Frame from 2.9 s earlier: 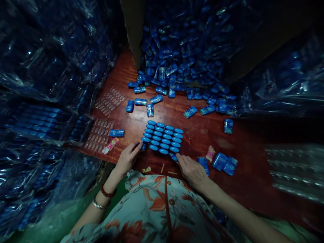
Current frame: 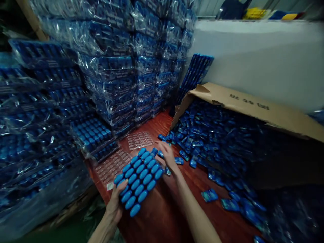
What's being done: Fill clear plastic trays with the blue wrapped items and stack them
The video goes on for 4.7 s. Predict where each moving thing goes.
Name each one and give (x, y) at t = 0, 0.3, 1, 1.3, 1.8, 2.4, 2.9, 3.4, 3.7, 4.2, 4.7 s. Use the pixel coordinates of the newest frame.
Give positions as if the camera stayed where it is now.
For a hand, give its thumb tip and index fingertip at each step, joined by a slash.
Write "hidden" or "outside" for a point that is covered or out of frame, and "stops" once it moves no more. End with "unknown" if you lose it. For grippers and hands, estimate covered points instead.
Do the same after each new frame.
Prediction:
filled tray of blue items: (138, 180) (131, 177) (145, 147) (149, 139) (158, 138) stops
clear plastic tray: (139, 140) (144, 140) (178, 188) (178, 188) (178, 188) (189, 239) (177, 231) stops
blue wrapped item: hidden hidden hidden hidden hidden (189, 195) (175, 192) (155, 190) (151, 196) (145, 206) (151, 212)
blue wrapped item: hidden hidden hidden hidden hidden hidden hidden (202, 218) (184, 231) (178, 239) outside
bunch of blue wrapped items: (170, 162) (170, 162) (184, 153) (172, 138) (192, 171) (205, 197) (205, 197) hidden hidden hidden hidden
left hand: (127, 181)/(125, 176) (120, 180)/(119, 176) unknown
right hand: (158, 147)/(152, 144) (144, 150)/(143, 143) (178, 160)/(173, 155) (164, 139)/(164, 135) (178, 171)/(178, 163) (212, 238)/(208, 224) (199, 209)/(199, 197) (200, 221)/(199, 206) (181, 228)/(180, 215) outside/(179, 224) outside/(181, 235)

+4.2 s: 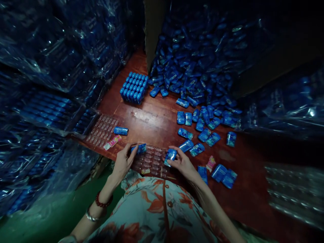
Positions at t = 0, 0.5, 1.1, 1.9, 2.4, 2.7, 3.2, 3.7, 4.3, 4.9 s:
clear plastic tray: (102, 131) (102, 131) (102, 131) (102, 131) (102, 131) (102, 131) (115, 134) (119, 136) stops
blue wrapped item: (139, 148) (146, 150) (148, 143) (149, 142) (150, 140) (156, 140) stops
blue wrapped item: (171, 157) (171, 160) (167, 156) (158, 142) (158, 141) (165, 142) stops
blue wrapped item: (120, 131) (120, 131) (120, 131) (120, 131) (120, 131) (120, 131) (136, 135) (147, 147) (152, 146) (157, 145)
blue wrapped item: hidden hidden hidden hidden hidden (184, 133) (187, 135) (162, 150) (163, 148) (163, 147)
left hand: (138, 149)/(140, 146) (144, 156)/(145, 144) (142, 145)/(145, 139) (141, 145)/(145, 143) (148, 143)/(150, 143) (136, 136)/(135, 126) (131, 136)/(132, 133) (142, 151)/(148, 146) (151, 151)/(156, 150) (155, 145)/(157, 142)
right hand: (168, 160)/(170, 148) (169, 160)/(173, 153) (170, 159)/(173, 155) (166, 146)/(160, 141) (160, 144)/(155, 144) (171, 141)/(171, 135) (184, 140)/(186, 135) (167, 154)/(162, 149) (162, 153)/(157, 147) (168, 149)/(166, 143)

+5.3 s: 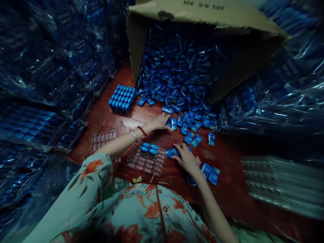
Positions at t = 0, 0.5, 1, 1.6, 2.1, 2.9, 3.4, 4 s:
blue wrapped item: (169, 124) (138, 124) (140, 157) (147, 155) (149, 155) (150, 152) stops
blue wrapped item: (172, 153) (172, 157) (152, 155) (152, 154) (155, 154) (160, 152) stops
blue wrapped item: (174, 124) (174, 124) (174, 124) (174, 124) (174, 124) (151, 145) (133, 161) (147, 158)
blue wrapped item: hidden (189, 158) (189, 158) (189, 158) (189, 158) (184, 137) (158, 162) (155, 159)
left hand: (170, 130)/(170, 116) (136, 127)/(140, 122) (135, 160)/(140, 152) (145, 162)/(149, 161) (146, 163)/(152, 160) unknown
right hand: (175, 153)/(174, 144) (174, 160)/(171, 154) (160, 159)/(154, 156) (157, 159)/(152, 157) (155, 159)/(151, 156) (185, 140)/(185, 134) (164, 168)/(160, 161) (157, 163)/(151, 159)

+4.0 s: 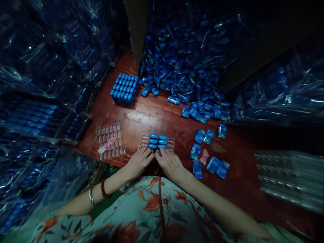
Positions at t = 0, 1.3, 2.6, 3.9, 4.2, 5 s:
blue wrapped item: (151, 151) (155, 142) stops
blue wrapped item: (159, 152) (165, 143) stops
blue wrapped item: (195, 152) (182, 157) (155, 146) stops
blue wrapped item: (213, 165) (204, 156) (164, 148) stops
blue wrapped item: (197, 169) (197, 169) (199, 172) (154, 152) stops
blue wrapped item: hidden hidden (217, 166) (162, 154) stops
blue wrapped item: hidden hidden hidden (217, 171) (219, 169) (208, 159)
left hand: (148, 159)/(155, 153) (182, 161)/(185, 155) (193, 182)/(200, 176) (150, 158)/(156, 154) (148, 152)/(153, 145) (204, 135)/(209, 130)
right hand: (161, 156)/(156, 152) (207, 156)/(207, 153) (218, 167)/(220, 159) (162, 158)/(158, 152) (210, 166)/(217, 161) (205, 160)/(209, 154)

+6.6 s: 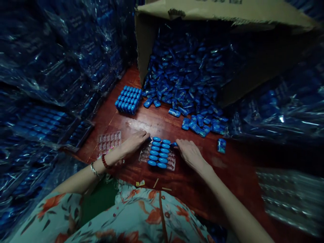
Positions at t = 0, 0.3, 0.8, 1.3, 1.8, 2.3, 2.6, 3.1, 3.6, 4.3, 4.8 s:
blue wrapped item: (174, 113) (174, 113) (176, 112) (143, 120) (146, 141) stops
blue wrapped item: hidden (186, 124) (192, 125) (185, 154) (176, 150) (176, 150) (174, 150) (174, 147) (174, 143) stops
blue wrapped item: hidden hidden hidden hidden hidden hidden hidden hidden (148, 102) (144, 123) (138, 147)
blue wrapped item: hidden hidden hidden (183, 124) (183, 124) (183, 124) (183, 124) (183, 124) (183, 124) (192, 139) (175, 148)
left hand: (143, 139)/(149, 138) (146, 139)/(150, 140) (174, 114)/(176, 114) (147, 124)/(146, 121) (144, 143)/(146, 141) (146, 142)/(150, 142) (145, 142)/(149, 141) (143, 142)/(144, 140) (154, 133)/(158, 124) (139, 128)/(144, 122) (135, 150)/(134, 146)
right hand: (177, 145)/(175, 145) (175, 144)/(170, 143) (191, 130)/(193, 122) (190, 155)/(187, 150) (182, 152)/(177, 147) (185, 153)/(180, 152) (181, 152)/(177, 152) (180, 148)/(176, 146) (175, 146)/(175, 143) (191, 141)/(191, 135) (178, 150)/(173, 145)

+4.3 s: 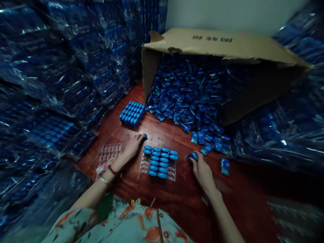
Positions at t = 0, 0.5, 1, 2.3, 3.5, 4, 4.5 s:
blue wrapped item: (144, 136) (136, 161) (146, 160) stops
blue wrapped item: (192, 157) (173, 165) stops
blue wrapped item: hidden hidden hidden hidden (150, 143) (128, 160) (145, 169)
blue wrapped item: hidden hidden hidden hidden (179, 149) (177, 173) (172, 173)
bunch of blue wrapped items: hidden hidden hidden (171, 132) (160, 133) stops
left hand: (139, 141)/(145, 135) (133, 164)/(133, 159) (142, 165)/(148, 160) (167, 129)/(169, 123) (150, 145)/(155, 140) (127, 161)/(126, 157) (141, 172)/(148, 169)
right hand: (191, 159)/(191, 152) (177, 168)/(172, 162) (176, 168)/(171, 163) (179, 133)/(179, 126) (181, 150)/(178, 144) (182, 178)/(180, 173) (177, 175)/(169, 174)

